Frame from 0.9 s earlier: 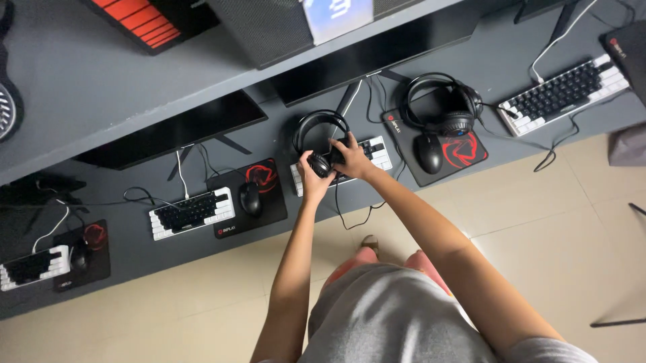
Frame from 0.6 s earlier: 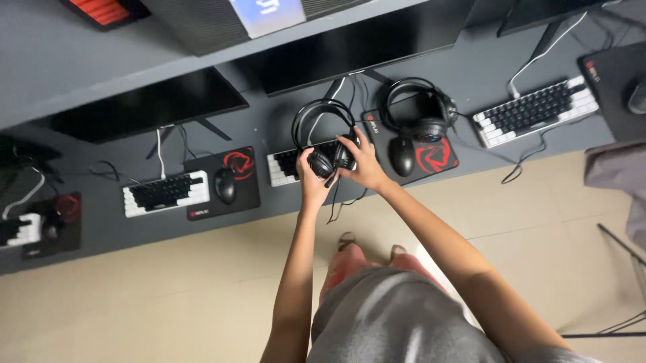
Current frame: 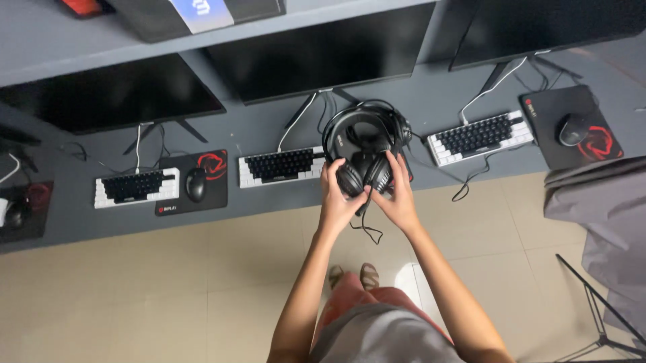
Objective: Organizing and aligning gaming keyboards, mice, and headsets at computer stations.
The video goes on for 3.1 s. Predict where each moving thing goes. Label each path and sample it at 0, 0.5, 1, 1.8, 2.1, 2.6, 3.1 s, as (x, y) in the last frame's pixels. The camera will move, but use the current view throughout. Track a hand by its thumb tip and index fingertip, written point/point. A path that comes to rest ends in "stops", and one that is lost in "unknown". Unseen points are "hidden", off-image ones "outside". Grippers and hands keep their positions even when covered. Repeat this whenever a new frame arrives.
black gaming headset with microphone: (361, 156) (406, 139) outside outside outside hidden hidden
left hand: (368, 189)/(342, 159) (398, 204)/(357, 146) outside outside (388, 34)/outside (350, 174)/(348, 164) (363, 197)/(359, 182)
right hand: (367, 190)/(390, 153) (396, 194)/(456, 141) outside outside (427, 31)/outside (381, 165)/(380, 152) (371, 172)/(364, 147)

